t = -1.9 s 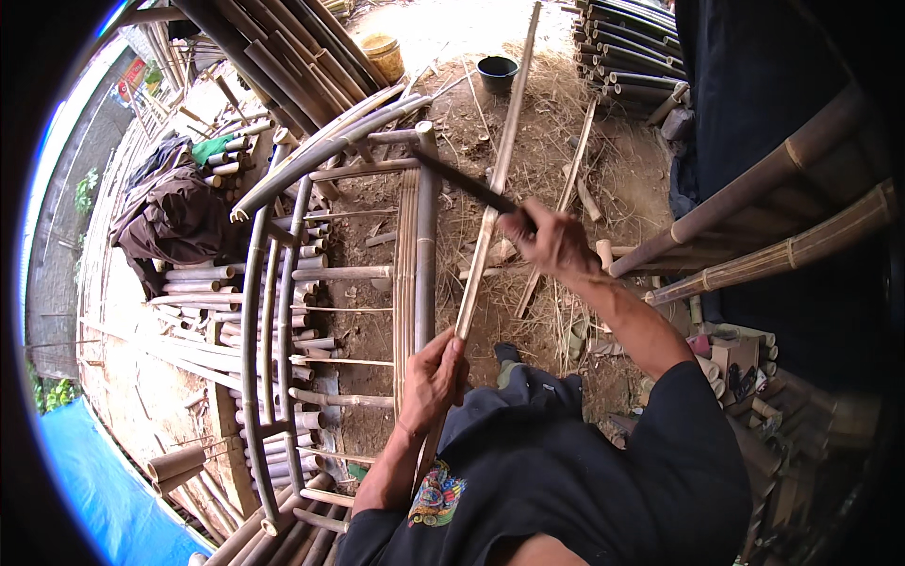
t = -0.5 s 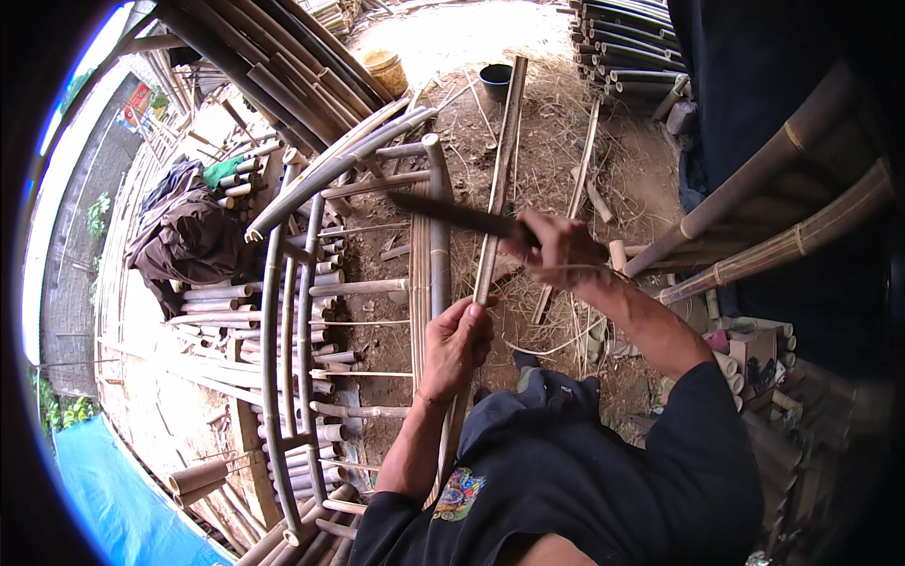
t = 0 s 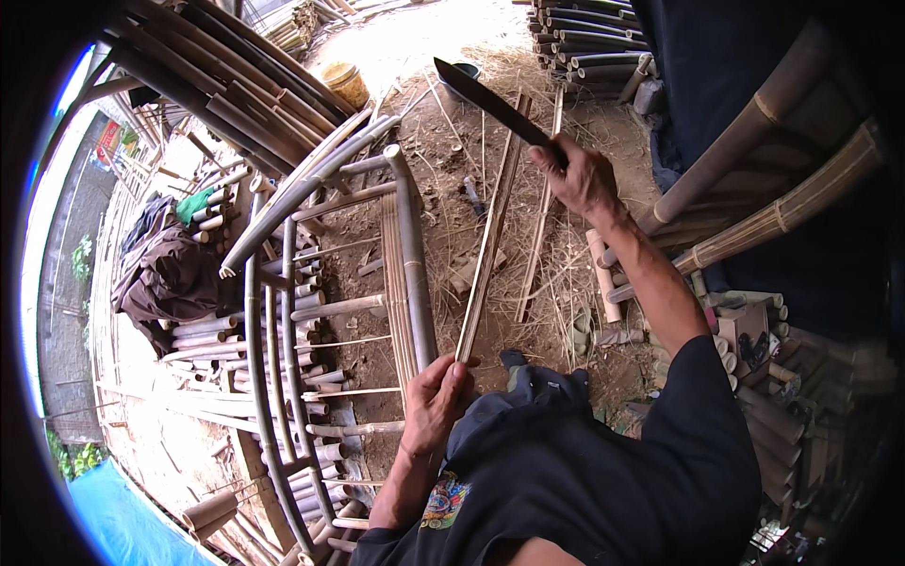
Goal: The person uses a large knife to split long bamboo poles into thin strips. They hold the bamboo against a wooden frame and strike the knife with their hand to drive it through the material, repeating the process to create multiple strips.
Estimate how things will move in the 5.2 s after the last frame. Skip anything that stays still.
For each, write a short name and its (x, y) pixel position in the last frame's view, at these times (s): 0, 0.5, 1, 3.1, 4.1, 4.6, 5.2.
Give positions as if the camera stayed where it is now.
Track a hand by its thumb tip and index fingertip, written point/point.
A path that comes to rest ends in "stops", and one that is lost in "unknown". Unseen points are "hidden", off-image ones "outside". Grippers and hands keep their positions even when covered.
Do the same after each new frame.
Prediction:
large knife with wooden handle: (515, 122) (499, 229) (524, 196) (364, 261) (332, 295) (362, 262) (428, 147)
long thin bamboo strip: (474, 304) (484, 259) (502, 253) (181, 374) (336, 351) (362, 325) (417, 280)
left hand: (461, 363)/(476, 361) (481, 293)/(487, 301) (488, 305)/(493, 312) unknown
right hand: (536, 154)/(553, 162) (515, 233)/(533, 214) (544, 200)/(565, 199) (350, 244)/(328, 267) (343, 318)/(373, 294) (367, 295)/(404, 285) (435, 166)/(467, 166)

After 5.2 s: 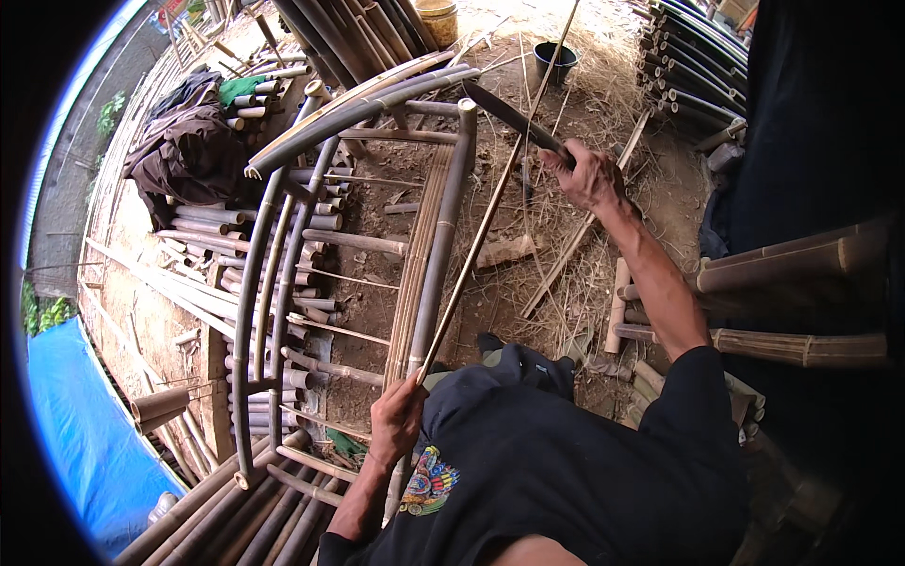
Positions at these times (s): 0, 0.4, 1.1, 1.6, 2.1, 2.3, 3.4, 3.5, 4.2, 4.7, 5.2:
large knife with wooden handle: (537, 134) (555, 124) (641, 85) (653, 78) (767, 88) (683, 102) (488, 212) (493, 194) (617, 94) (698, 69) (751, 90)
long thin bamboo strip: (470, 266) (483, 263) (491, 260) (505, 243) (451, 284) (476, 264) (493, 219) (491, 228) (521, 235) (531, 225) (530, 221)
left hand: (418, 397)/(422, 372) (417, 400)/(421, 377) (363, 430)/(356, 437) (348, 427)/(342, 440) (350, 418)/(349, 422) (426, 336)/(426, 325) (478, 253)/(485, 238) (481, 265)/(489, 250) (431, 386)/(444, 366) (380, 425)/(388, 440) (342, 426)/(345, 449)
right hand: (540, 160)/(566, 171) (561, 159)/(576, 168) (649, 104)/(668, 119) (665, 102)/(683, 109) (764, 93)/(773, 133) (687, 111)/(694, 140) (508, 243)/(534, 223) (527, 213)/(549, 205) (614, 140)/(626, 146) (703, 91)/(704, 106) (755, 97)/(757, 116)

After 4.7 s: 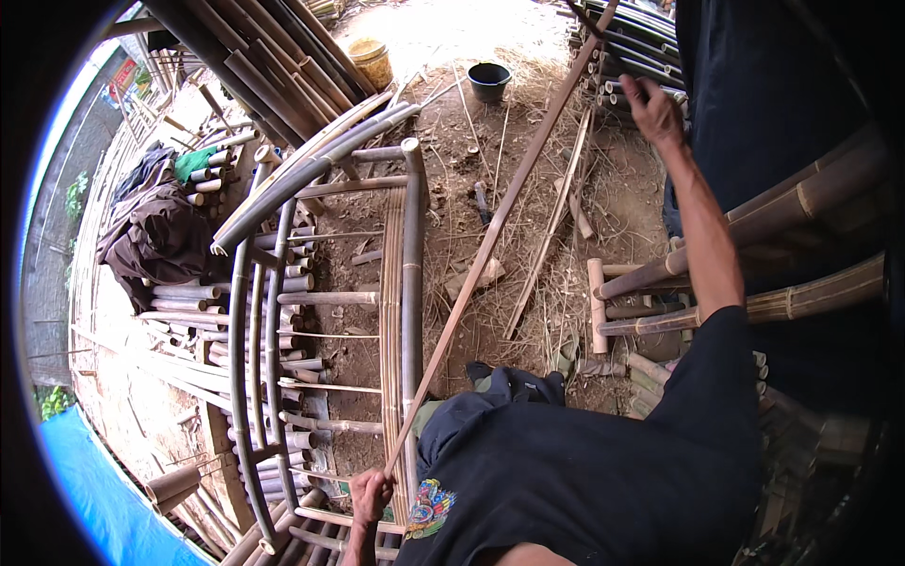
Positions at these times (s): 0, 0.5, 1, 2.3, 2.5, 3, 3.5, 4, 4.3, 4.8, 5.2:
large knife with wooden handle: (617, 59) (676, 64) (503, 189) (447, 271) (426, 316) (523, 154) (569, 150) (433, 274) (481, 182) (458, 266) (518, 183)
long thin bamboo strip: (484, 255) (486, 249) (440, 282) (420, 300) (425, 291) (469, 299) (490, 303) (436, 255) (454, 278) (431, 301) (443, 328)
left hand: (379, 471)/(391, 484) (347, 478)/(355, 498) (435, 342)/(442, 332) (411, 350)/(428, 342) (417, 335)/(434, 326) (428, 426)/(441, 412) (421, 457)/(434, 455) (429, 299)/(445, 298) (437, 359)/(450, 357) (425, 351)/(436, 363) (407, 412)/(414, 427)
right hand: (625, 81)/(631, 94) (680, 70)/(688, 88) (522, 213)/(545, 214) (471, 294)/(496, 283) (441, 329)/(469, 304) (537, 188)/(553, 205) (539, 151)/(540, 171) (452, 285)/(480, 262) (496, 210)/(521, 209) (477, 285)/(503, 265) (526, 212)/(551, 222)

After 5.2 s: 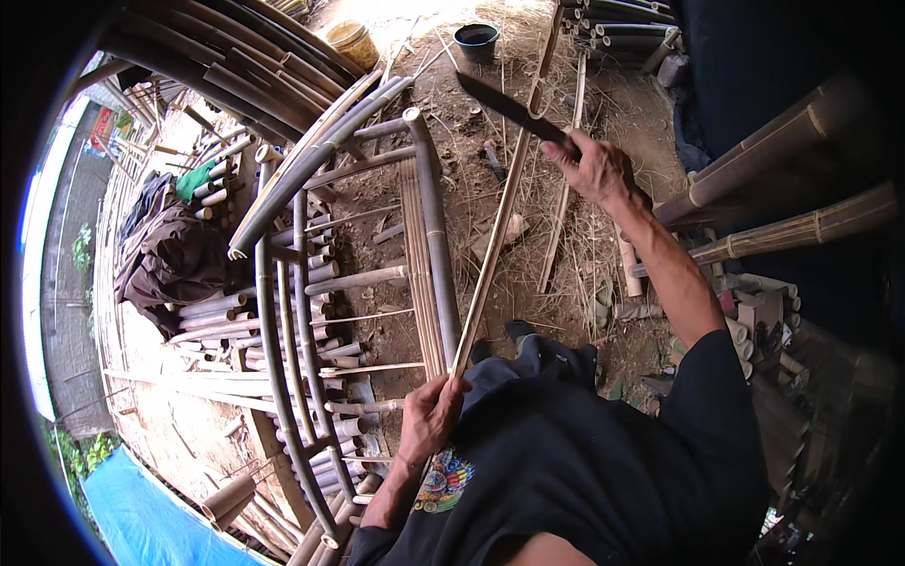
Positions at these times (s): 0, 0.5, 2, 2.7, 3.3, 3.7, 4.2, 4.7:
large knife with wooden handle: (534, 125) (476, 167) (501, 152) (438, 231) (478, 184) (584, 105) (575, 106) (457, 209)
long thin bamboo strip: (482, 283) (432, 315) (440, 300) (411, 296) (430, 308) (445, 311) (445, 318) (439, 275)
left hand: (457, 377)/(466, 391) (424, 352)/(445, 354) (413, 361)/(422, 366) (389, 342)/(412, 348) (402, 372)/(420, 381) (383, 409)/(401, 416) (404, 389)/(418, 384) (429, 292)/(441, 271)
right hand: (549, 152)/(575, 161) (453, 200)/(463, 218) (494, 200)/(528, 201) (459, 249)/(497, 235) (493, 207)/(527, 205) (604, 106)/(616, 144) (536, 108)/(538, 135) (467, 261)/(491, 245)

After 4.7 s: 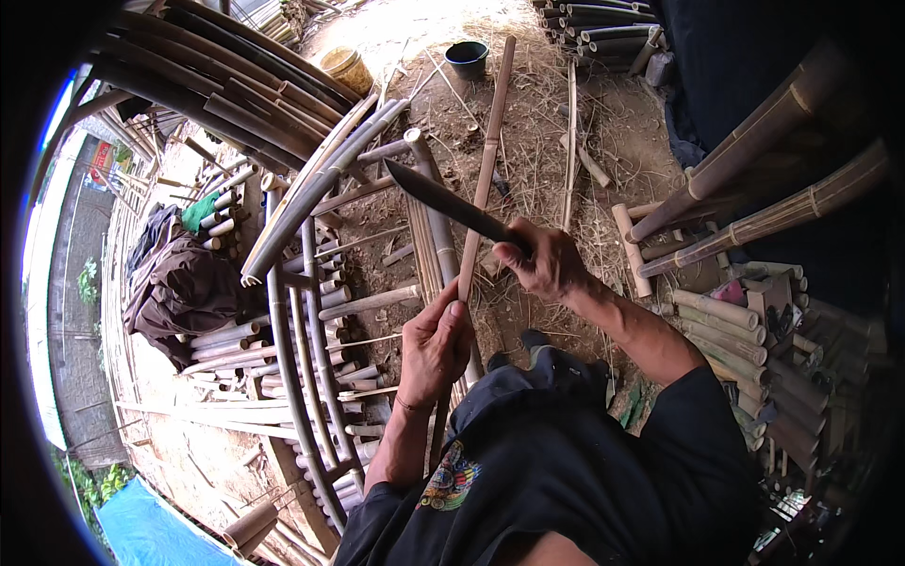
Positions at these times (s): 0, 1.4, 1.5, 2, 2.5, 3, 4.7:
large knife with wooden handle: (475, 219) (645, 85) (648, 92) (538, 205) (586, 138) (559, 119) (482, 293)
long thin bamboo strip: (464, 283) (540, 299) (517, 303) (517, 311) (497, 318) (460, 327) (387, 498)
left hand: (456, 300)/(464, 280) (516, 401)/(516, 375) (514, 383)/(512, 363) (515, 359)/(513, 336) (476, 400)/(476, 371) (433, 427)/(441, 400) unknown
right hand: (490, 267)/(509, 252) (639, 85)/(638, 117) (638, 93)/(639, 125) (557, 219)/(577, 208) (568, 149)/(577, 171) (561, 121)/(570, 156) (479, 301)/(489, 302)

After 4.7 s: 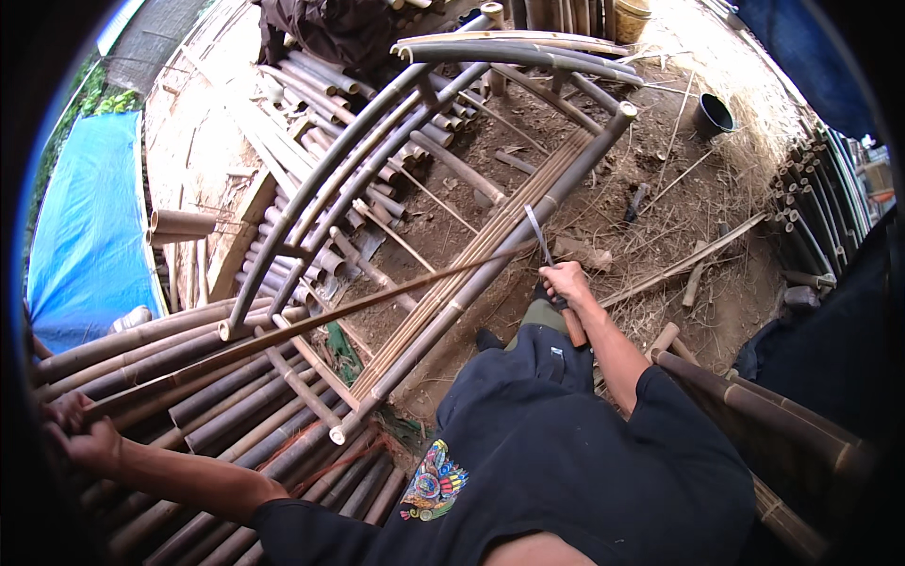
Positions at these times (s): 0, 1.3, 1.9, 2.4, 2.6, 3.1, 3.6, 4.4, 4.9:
large knife with wooden handle: (550, 266) (546, 188) stops
long thin bamboo strip: (311, 323) (424, 229) (444, 214) (453, 205) (453, 225) (444, 223) (456, 211) (447, 253) (403, 259)
left hand: (62, 431)/(68, 432) (228, 360)/(230, 356) (426, 228)/(425, 227) (451, 226)/(460, 238) (448, 232)/(454, 235) (442, 231)/(445, 238) (440, 232)/(455, 243) (439, 250)/(436, 265) (388, 268)/(377, 277)
right hand: (541, 269)/(545, 278) (500, 179)/(495, 194) (471, 190)/(468, 202) (457, 186)/(464, 208) (529, 146)/(540, 148) (459, 176)/(463, 198) (471, 169)/(485, 191) (499, 187)/(492, 195) (535, 144)/(526, 151)

